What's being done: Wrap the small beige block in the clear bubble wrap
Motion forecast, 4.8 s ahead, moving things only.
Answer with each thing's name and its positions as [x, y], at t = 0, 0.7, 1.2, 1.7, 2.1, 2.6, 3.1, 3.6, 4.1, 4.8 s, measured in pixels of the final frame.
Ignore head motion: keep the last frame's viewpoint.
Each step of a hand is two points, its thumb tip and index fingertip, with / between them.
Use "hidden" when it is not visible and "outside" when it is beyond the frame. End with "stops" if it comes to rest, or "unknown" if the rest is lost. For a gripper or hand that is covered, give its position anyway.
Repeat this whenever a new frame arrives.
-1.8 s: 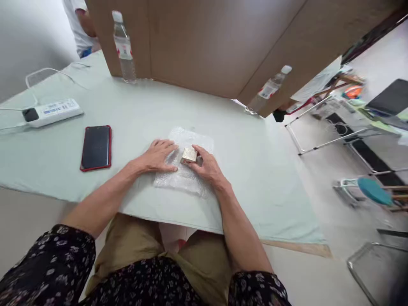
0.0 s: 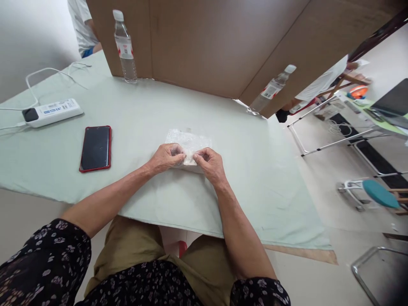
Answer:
small beige block: [189, 159] [188, 162] [186, 163] [187, 163] [185, 162] [185, 165] stops
clear bubble wrap sheet: [189, 150] [190, 153] [191, 156] [190, 156] [190, 157] [191, 157] [191, 159] [190, 159] [189, 156] [191, 159]
right hand: [194, 155]/[196, 157] [195, 167]/[200, 169] [192, 171]/[195, 174] [195, 162]/[197, 166] [201, 156]/[197, 152] [189, 171]/[180, 155] [192, 168]/[184, 156] [195, 162]/[198, 165] [191, 163]/[192, 165] [192, 161]/[193, 165]

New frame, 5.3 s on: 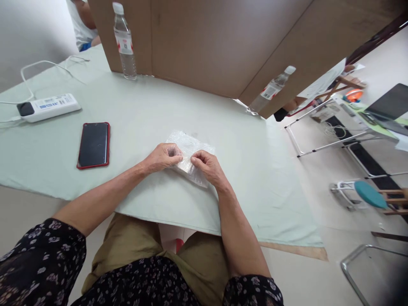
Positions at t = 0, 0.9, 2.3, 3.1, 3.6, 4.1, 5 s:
left hand: [181, 159]/[177, 160] [181, 159]/[177, 159] [169, 157]/[160, 155] [175, 166]/[183, 168] [181, 166]/[184, 163] [184, 168]/[188, 164] [182, 167]/[183, 161]
right hand: [191, 158]/[192, 162] [193, 159]/[195, 162] [177, 167]/[175, 161] [190, 164]/[187, 167] [215, 168]/[216, 166] [202, 167]/[210, 154] [189, 166]/[194, 149]

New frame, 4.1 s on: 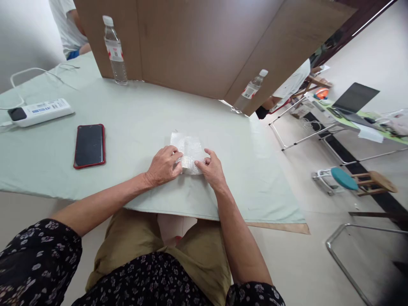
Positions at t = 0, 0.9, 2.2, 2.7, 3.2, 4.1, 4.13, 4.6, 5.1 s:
clear bubble wrap sheet: [188, 154] [181, 151] [183, 151] [182, 151] [182, 151] [183, 153] [183, 152] [183, 153] [180, 157]
left hand: [178, 162]/[182, 158] [176, 160]/[177, 155] [178, 162]/[181, 164] [177, 165]/[185, 149] [181, 163]/[181, 152] [180, 164]/[186, 159] [180, 164]/[186, 159] [180, 164]/[186, 162] [180, 163]/[179, 146]
right hand: [195, 160]/[202, 149] [183, 159]/[187, 144] [188, 158]/[189, 148] [187, 163]/[179, 146] [190, 161]/[189, 142] [188, 148]/[187, 144] [189, 146]/[189, 142] [180, 141]/[185, 141] [182, 158]/[181, 159]

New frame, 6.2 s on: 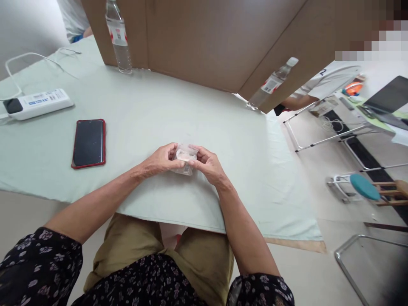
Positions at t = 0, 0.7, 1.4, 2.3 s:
left hand: [186, 165]/[187, 153] [184, 166]/[185, 162] [184, 161]/[185, 158] [175, 155]/[181, 151]
right hand: [188, 162]/[186, 148] [188, 150]/[188, 153] [187, 152]/[185, 153] [177, 160]/[175, 156]

